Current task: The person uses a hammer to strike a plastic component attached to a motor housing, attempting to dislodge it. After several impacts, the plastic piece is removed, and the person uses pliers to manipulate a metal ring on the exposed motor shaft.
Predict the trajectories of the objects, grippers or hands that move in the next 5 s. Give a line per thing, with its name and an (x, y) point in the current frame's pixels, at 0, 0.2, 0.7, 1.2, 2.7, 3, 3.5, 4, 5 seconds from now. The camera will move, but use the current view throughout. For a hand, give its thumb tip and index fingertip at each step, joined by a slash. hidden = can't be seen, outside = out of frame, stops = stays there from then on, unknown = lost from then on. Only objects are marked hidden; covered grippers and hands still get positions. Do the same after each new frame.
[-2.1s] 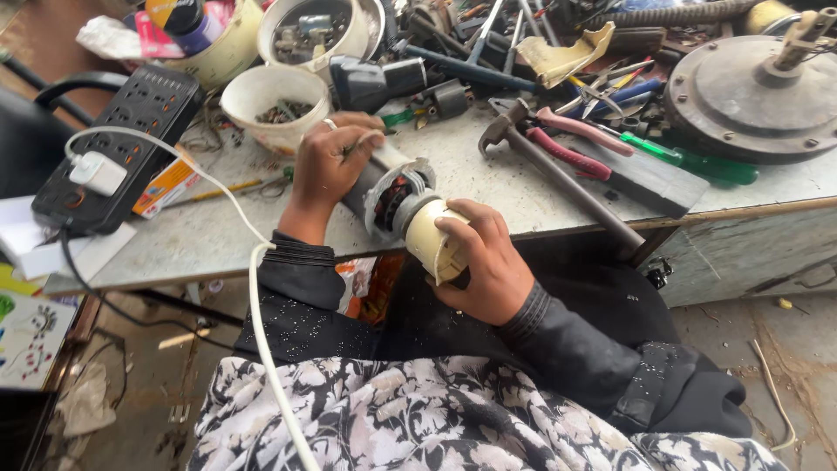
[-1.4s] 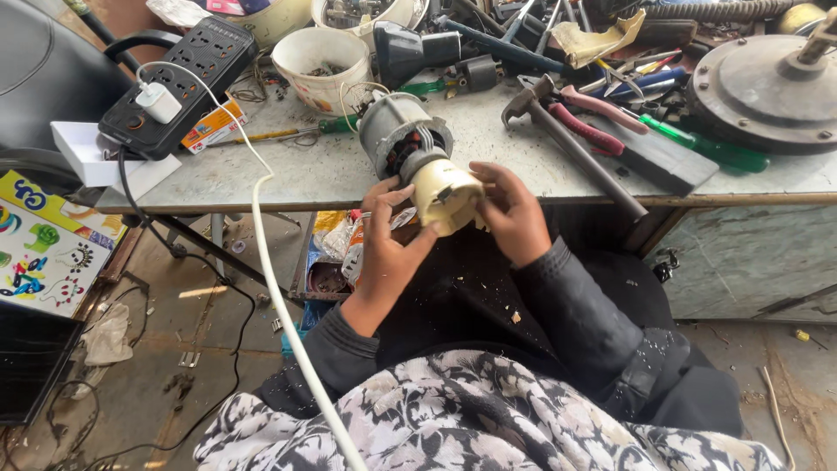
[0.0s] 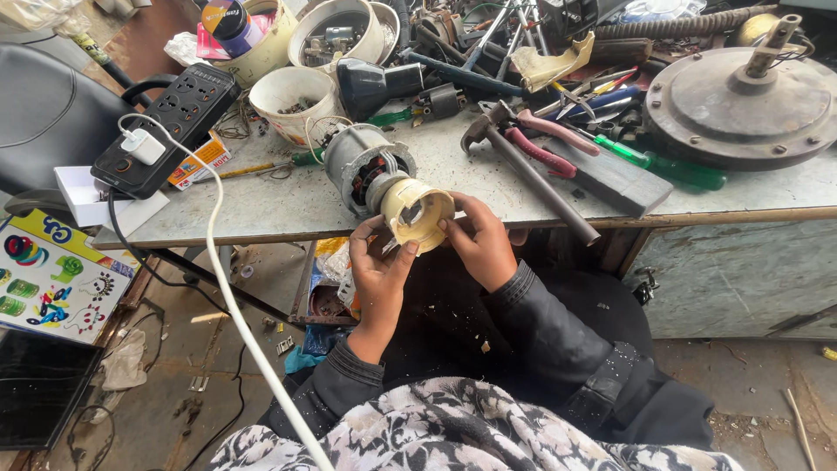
grey motor with cream plastic cup: (385, 186) (387, 186) (379, 182) (385, 186) (414, 161) (418, 151) (415, 157) (422, 158) (440, 139)
claw hammer: (527, 170) (527, 170) (527, 170) (527, 170) (509, 167) (497, 200) (526, 30) (607, 47) (595, 165)
left hand: (412, 246)/(383, 220) (413, 246)/(387, 224) (417, 246)/(399, 210) (408, 247)/(413, 168) (435, 192)/(406, 110) (436, 195)/(393, 106) (430, 197)/(397, 129) (438, 198)/(406, 124) (476, 135)/(469, 106)
right hand: (443, 224)/(443, 195) (450, 219)/(442, 190) (432, 202)/(411, 187) (512, 203)/(509, 169) (519, 236)/(528, 180) (516, 252)/(520, 202) (504, 163)/(522, 91) (559, 159)/(583, 133) (587, 239)/(617, 180)

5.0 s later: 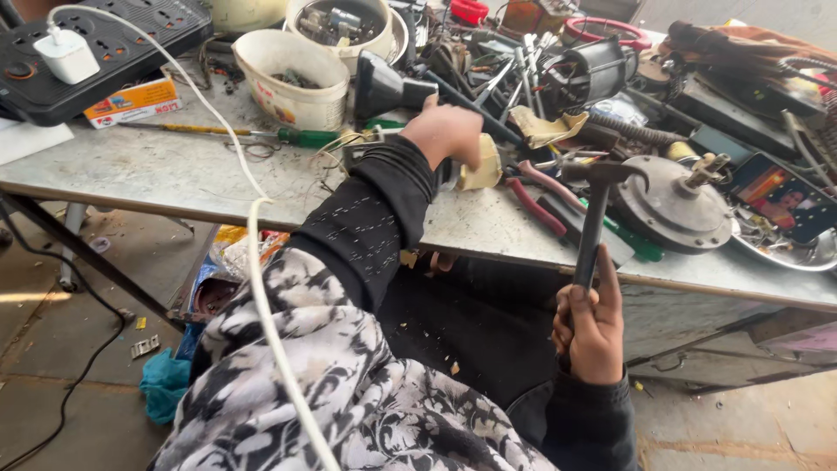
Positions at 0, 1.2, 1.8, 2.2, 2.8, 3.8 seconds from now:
grey motor with cream plastic cup: (432, 160) (416, 154) (414, 154) (418, 155) (416, 167) (416, 166)
claw hammer: (592, 229) (593, 232) (588, 234) (579, 232) (540, 229) (514, 207)
left hand: (471, 168)/(465, 139) (480, 176)/(447, 142) (483, 188)/(450, 125) (486, 196)/(453, 140) (397, 208)/(366, 108) (393, 205)/(380, 131)
right hand: (577, 288)/(604, 245) (576, 293)/(604, 251) (573, 294)/(599, 250) (567, 291)/(590, 247) (534, 291)/(554, 244) (519, 271)/(529, 222)

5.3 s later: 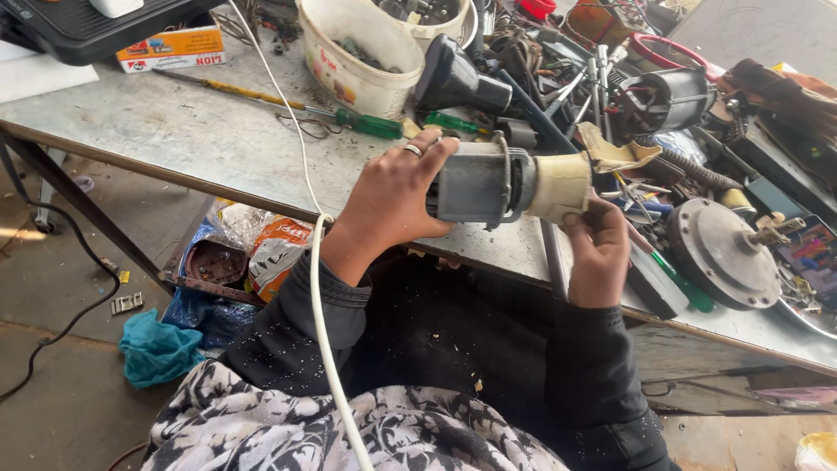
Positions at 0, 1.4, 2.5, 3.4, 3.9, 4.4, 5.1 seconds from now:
claw hammer: (551, 249) (551, 249) (581, 228) (781, 250) (575, 221) (573, 238) (728, 230)
left hand: (448, 224)/(451, 142) (455, 237)/(469, 160) (454, 227)/(458, 147) (455, 223)/(465, 145) (459, 228)/(471, 148) (464, 220)/(472, 145) (458, 224)/(482, 156)
right hand: (574, 214)/(582, 198) (587, 188)/(588, 171) (576, 270)/(609, 230) (722, 308)/(783, 270) (562, 297)/(583, 251) (560, 285)/(583, 241) (683, 313)/(689, 298)

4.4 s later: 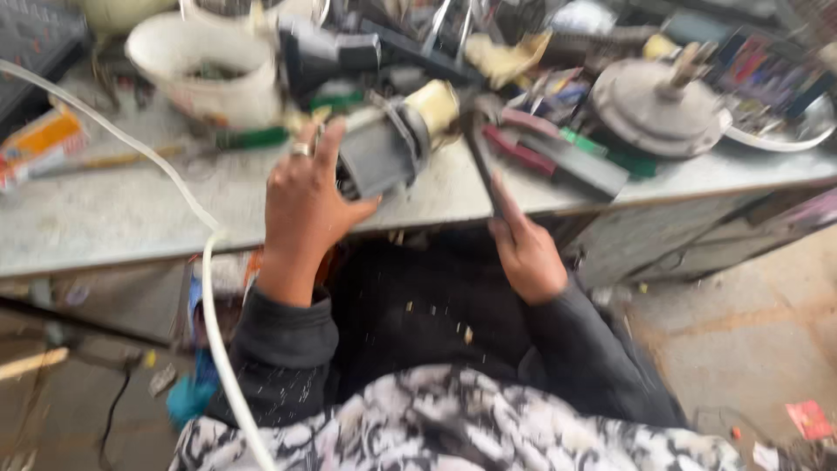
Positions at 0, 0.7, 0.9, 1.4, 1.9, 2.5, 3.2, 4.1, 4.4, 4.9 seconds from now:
grey motor with cream plastic cup: (387, 144) (399, 146) (395, 146) (395, 150) (386, 140) (386, 139) (393, 130) (398, 128) (397, 128) (400, 136)
claw hammer: (487, 167) (623, 100) (783, 63) (536, 159) (559, 170) (571, 165) (554, 169) (545, 176) (544, 180) (537, 171)
left hand: (377, 192)/(340, 117) (374, 198)/(355, 125) (371, 197)/(348, 123) (370, 196)/(347, 120) (461, 183)/(455, 78) (463, 181)/(466, 103) (457, 154)/(452, 87) (489, 152)/(467, 81) (450, 180)/(470, 97) (435, 196)/(466, 110)
right hand: (493, 219)/(498, 167) (607, 205)/(608, 186) (611, 169)/(630, 133) (526, 224)/(550, 166) (543, 229)/(567, 180) (554, 229)/(578, 179) (543, 234)/(563, 184) (539, 238)/(556, 188) (538, 243)/(554, 193) (544, 228)/(563, 178)

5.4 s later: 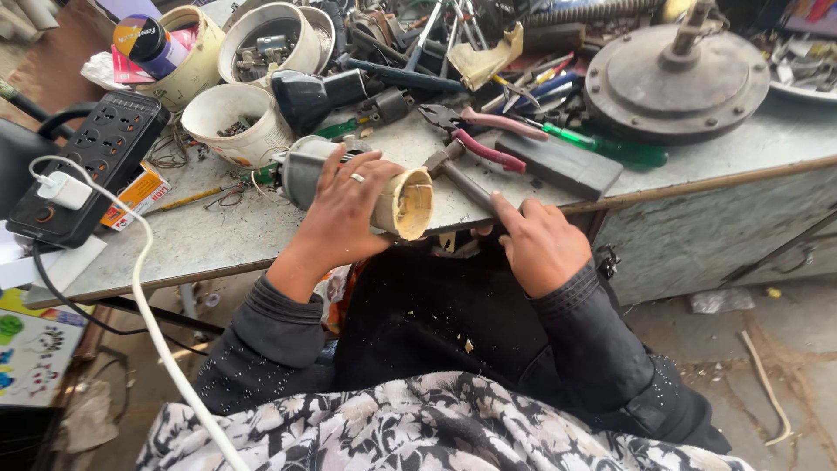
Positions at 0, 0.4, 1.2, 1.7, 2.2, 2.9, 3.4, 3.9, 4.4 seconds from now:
grey motor with cream plastic cup: (356, 187) (351, 191) (356, 196) (358, 191) (353, 193) (346, 195) (352, 179) (355, 167) (371, 154)
claw hammer: (473, 190) (482, 194) (491, 209) (491, 209) (491, 209) (473, 174) (468, 187) (465, 192) (457, 194)
left hand: (394, 237)/(399, 171) (383, 245)/(379, 173) (375, 248)/(388, 175) (375, 249)/(382, 175) (375, 247)/(383, 178) (394, 222)/(377, 178) (415, 189)/(398, 143) (368, 209)/(335, 134) (383, 199)/(344, 123)
right hand: (503, 242)/(496, 193) (512, 276)/(513, 208) (389, 271)/(410, 167) (377, 256)/(417, 175) (432, 257)/(438, 196) (502, 220)/(494, 170) (483, 243)/(488, 192) (483, 250)/(487, 201) (477, 238)/(477, 193)

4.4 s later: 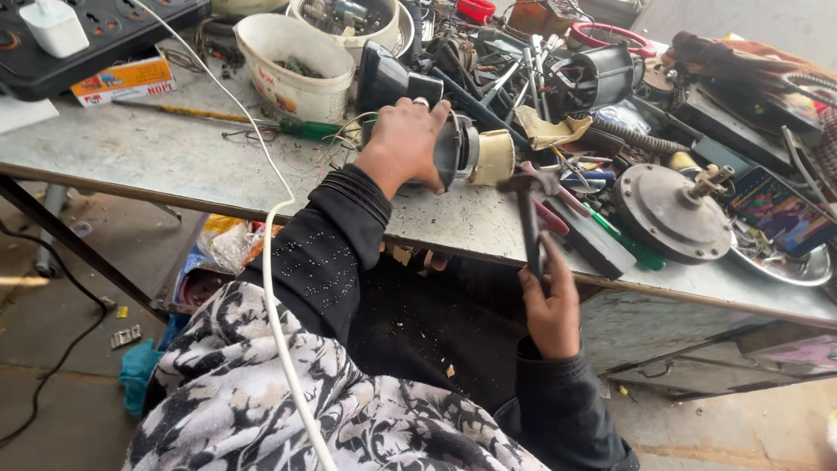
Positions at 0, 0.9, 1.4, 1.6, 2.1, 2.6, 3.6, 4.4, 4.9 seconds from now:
grey motor with cream plastic cup: (447, 149) (445, 154) (448, 152) (450, 149) (454, 149) (442, 154) (426, 190) (419, 175) (408, 180)
claw hammer: (530, 225) (552, 194) (555, 189) (550, 163) (554, 169) (562, 223) (567, 192) stops
left hand: (440, 196)/(433, 107) (439, 193)/(437, 119) (437, 197)/(436, 125) (439, 199)/(434, 123) (440, 194)/(437, 117) (433, 189)/(429, 114) (414, 216)/(397, 149) (405, 217)/(370, 131) (405, 219)/(367, 130)
right hand: (529, 270)/(551, 232) (532, 221)/(544, 184) (539, 227)/(547, 192) (551, 228)/(560, 193) (562, 232)/(573, 178) (553, 261)/(570, 215) (513, 247)/(551, 193) (435, 233)/(543, 145) (483, 234)/(527, 176)

